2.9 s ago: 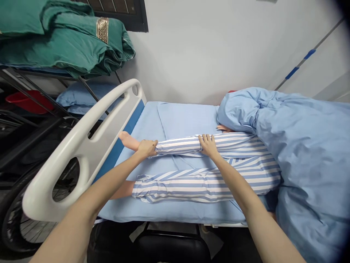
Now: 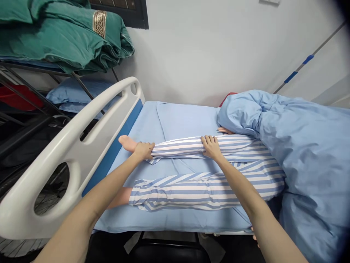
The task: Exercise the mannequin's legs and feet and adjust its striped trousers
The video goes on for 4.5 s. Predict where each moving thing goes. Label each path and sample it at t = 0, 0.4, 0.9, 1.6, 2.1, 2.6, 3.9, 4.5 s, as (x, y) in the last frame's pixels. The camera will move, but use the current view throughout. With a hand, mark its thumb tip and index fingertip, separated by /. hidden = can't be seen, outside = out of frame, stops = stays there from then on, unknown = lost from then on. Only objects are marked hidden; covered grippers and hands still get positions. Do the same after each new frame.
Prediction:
mannequin leg in striped trousers: (189, 191) (189, 191) (189, 191) (189, 191) (190, 185) (187, 184) (188, 185) (193, 181)
left hand: (150, 158)/(152, 148) (148, 157)/(150, 148) (146, 156)/(148, 149) (156, 173)/(157, 164) (144, 202)/(151, 189) (140, 203)/(146, 188) (145, 203)/(150, 190) (148, 203)/(154, 186)
right hand: (205, 150)/(202, 138) (203, 152)/(201, 140) (205, 152)/(201, 141) (206, 200)/(204, 175) (214, 203)/(212, 181) (210, 205)/(207, 182) (211, 205)/(209, 182) (228, 208)/(228, 183)

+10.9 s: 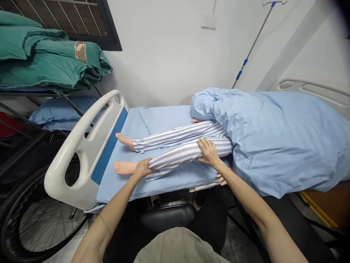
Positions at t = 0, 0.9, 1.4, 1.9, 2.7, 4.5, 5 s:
mannequin leg in striped trousers: (179, 154) (178, 156) (177, 156) (173, 156) (167, 163) (172, 164) (172, 164)
left hand: (151, 169)/(153, 164) (147, 171)/(150, 164) (144, 171)/(146, 163) (135, 171)/(137, 164) (128, 176)/(131, 168) (133, 188)/(130, 185) (126, 175)/(122, 180)
right hand: (197, 156)/(197, 142) (196, 157)/(196, 145) (195, 156)/(196, 144) (193, 157)/(193, 146) (189, 163)/(184, 153) (184, 207)/(183, 202) (184, 210)/(183, 209)

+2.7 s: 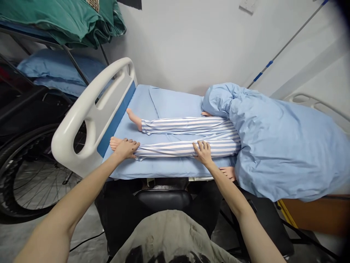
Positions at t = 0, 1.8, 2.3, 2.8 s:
left hand: (134, 155)/(137, 148) (138, 167)/(135, 163) (134, 154)/(130, 157) (130, 164)/(127, 162)
right hand: (195, 154)/(193, 144) (183, 192)/(182, 188) (181, 195)/(180, 194) (179, 196)/(178, 196)

